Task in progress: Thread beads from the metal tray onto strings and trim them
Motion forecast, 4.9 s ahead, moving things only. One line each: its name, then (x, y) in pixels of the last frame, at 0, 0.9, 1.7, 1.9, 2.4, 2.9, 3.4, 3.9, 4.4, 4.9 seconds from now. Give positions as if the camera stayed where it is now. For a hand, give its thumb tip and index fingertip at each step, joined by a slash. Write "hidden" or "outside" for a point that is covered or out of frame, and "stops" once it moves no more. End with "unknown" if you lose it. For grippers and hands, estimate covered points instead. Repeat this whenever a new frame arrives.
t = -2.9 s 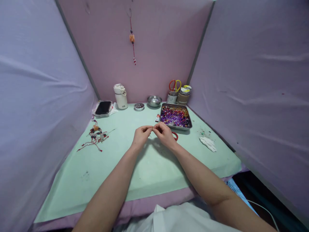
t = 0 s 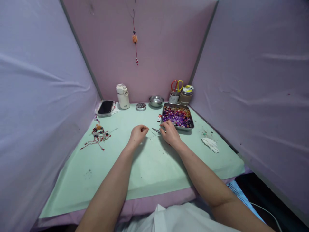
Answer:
thin beaded string: (150, 132) (152, 127) (146, 127) (146, 127) (148, 125) (145, 135) stops
left hand: (147, 130)/(149, 130) (150, 126)/(151, 125) (141, 123)/(143, 126) (141, 123)/(142, 128) (143, 123)/(144, 130) (141, 131)/(140, 137) (140, 133)/(138, 137) (139, 133)/(138, 136) (137, 132)/(137, 134) (138, 129)/(138, 130)
right hand: (161, 129)/(159, 128) (156, 128)/(156, 131) (159, 134)/(158, 138) (161, 130)/(161, 135) (165, 122)/(168, 128) (160, 129)/(164, 135) (160, 129)/(161, 133) (160, 129)/(160, 130) stops

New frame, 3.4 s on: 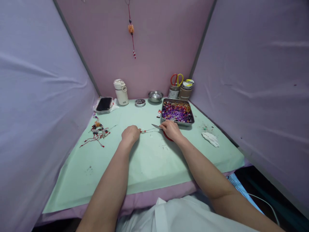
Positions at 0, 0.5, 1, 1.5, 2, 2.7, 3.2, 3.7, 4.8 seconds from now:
thin beaded string: (143, 131) (143, 132) (142, 129) (142, 131) (154, 126) stops
left hand: (140, 129)/(138, 133) (138, 129)/(138, 132) (136, 129)/(137, 130) (137, 125)/(137, 126) (154, 126)/(154, 127) stops
right hand: (160, 125)/(161, 129) (160, 124)/(159, 126) (161, 124)/(160, 125) (160, 125)/(159, 126) (155, 126)/(155, 128) (156, 124)/(156, 126) (163, 120)/(161, 119) (183, 105)/(184, 107) (180, 110)/(179, 111)

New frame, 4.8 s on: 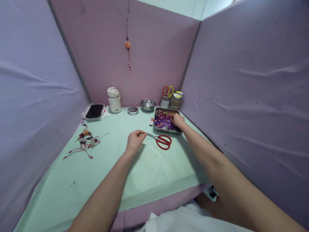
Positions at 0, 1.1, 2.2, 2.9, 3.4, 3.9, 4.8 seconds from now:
thin beaded string: (146, 134) (146, 134) (139, 137) (144, 131) stops
small bead: hidden hidden (151, 125) (146, 130) stops
left hand: (146, 134)/(146, 135) (146, 134)/(146, 135) (140, 128)/(139, 128) (143, 130)/(144, 132) stops
right hand: (172, 119)/(170, 120) (170, 120)/(171, 121) (152, 126)/(151, 126) (148, 131)/(147, 129) stops

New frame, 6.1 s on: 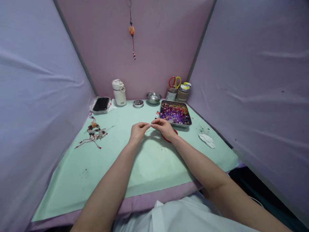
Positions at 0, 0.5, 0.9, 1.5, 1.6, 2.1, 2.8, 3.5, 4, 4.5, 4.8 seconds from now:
thin beaded string: (150, 126) (150, 126) (150, 126) (147, 130) (148, 130) (147, 132) (150, 131) stops
left hand: (152, 124)/(151, 125) (152, 124)/(151, 126) (152, 125)/(152, 126) (141, 130)/(144, 126) (142, 129)/(146, 125) (149, 127)/(149, 128) (153, 129)/(152, 129) (153, 126)/(151, 125) (152, 126)/(150, 126) (151, 129)/(152, 129) (153, 128)/(152, 129)
right hand: (152, 125)/(152, 124) (152, 125)/(152, 124) (151, 126)/(151, 123) (156, 119)/(157, 120) (156, 119)/(157, 120) (159, 120)/(157, 116) (154, 124)/(152, 125) stops

